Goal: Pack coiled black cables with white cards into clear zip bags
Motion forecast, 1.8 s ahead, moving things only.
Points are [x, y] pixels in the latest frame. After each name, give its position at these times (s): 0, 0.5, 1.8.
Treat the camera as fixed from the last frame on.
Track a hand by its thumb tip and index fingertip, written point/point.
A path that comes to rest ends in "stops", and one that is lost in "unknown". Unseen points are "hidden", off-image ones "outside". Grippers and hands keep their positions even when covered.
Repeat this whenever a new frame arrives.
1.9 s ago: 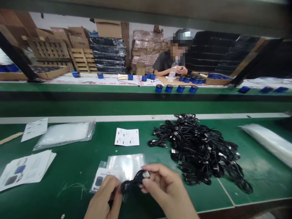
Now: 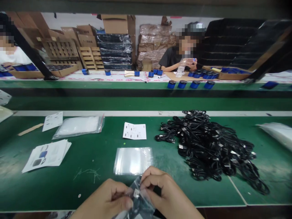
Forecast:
folded white card with product picture: [130, 212] [135, 212] [134, 207]
right hand: [145, 191]/[138, 198] [138, 200]/[141, 200] [142, 182]/[145, 191]

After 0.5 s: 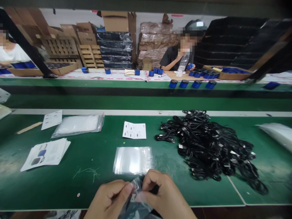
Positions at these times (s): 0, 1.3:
right hand: [137, 199]/[141, 199] [142, 182]/[144, 190]

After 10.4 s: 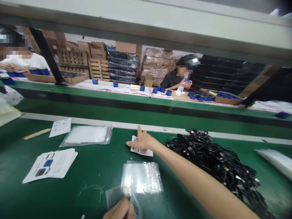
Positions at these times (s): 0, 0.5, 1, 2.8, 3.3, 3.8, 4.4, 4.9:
clear zip bag: hidden hidden [114, 179] [121, 186] [111, 173] [103, 171] [105, 170] [113, 173]
folded white card with product picture: [142, 147] [143, 145] [132, 194] [147, 149] [122, 209] [121, 209] [123, 203] [133, 209]
right hand: [127, 143]/[139, 126] [139, 140]/[140, 140] unknown

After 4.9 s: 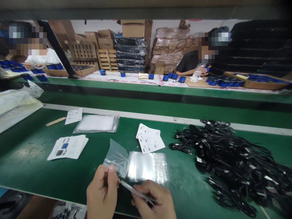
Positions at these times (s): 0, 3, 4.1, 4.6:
clear zip bag: [116, 159] [136, 169] [135, 165] [139, 175]
folded white card with product picture: [136, 193] [132, 166] [132, 161] [135, 170]
coiled black cable: hidden [188, 161] [152, 182] [146, 184]
left hand: [113, 168]/[115, 181] [148, 178]/[144, 191] [143, 184]/[147, 185] [144, 191]/[149, 201]
right hand: [131, 192]/[130, 199] [184, 158]/[183, 157] [156, 189]/[147, 184] [157, 187]/[152, 190]

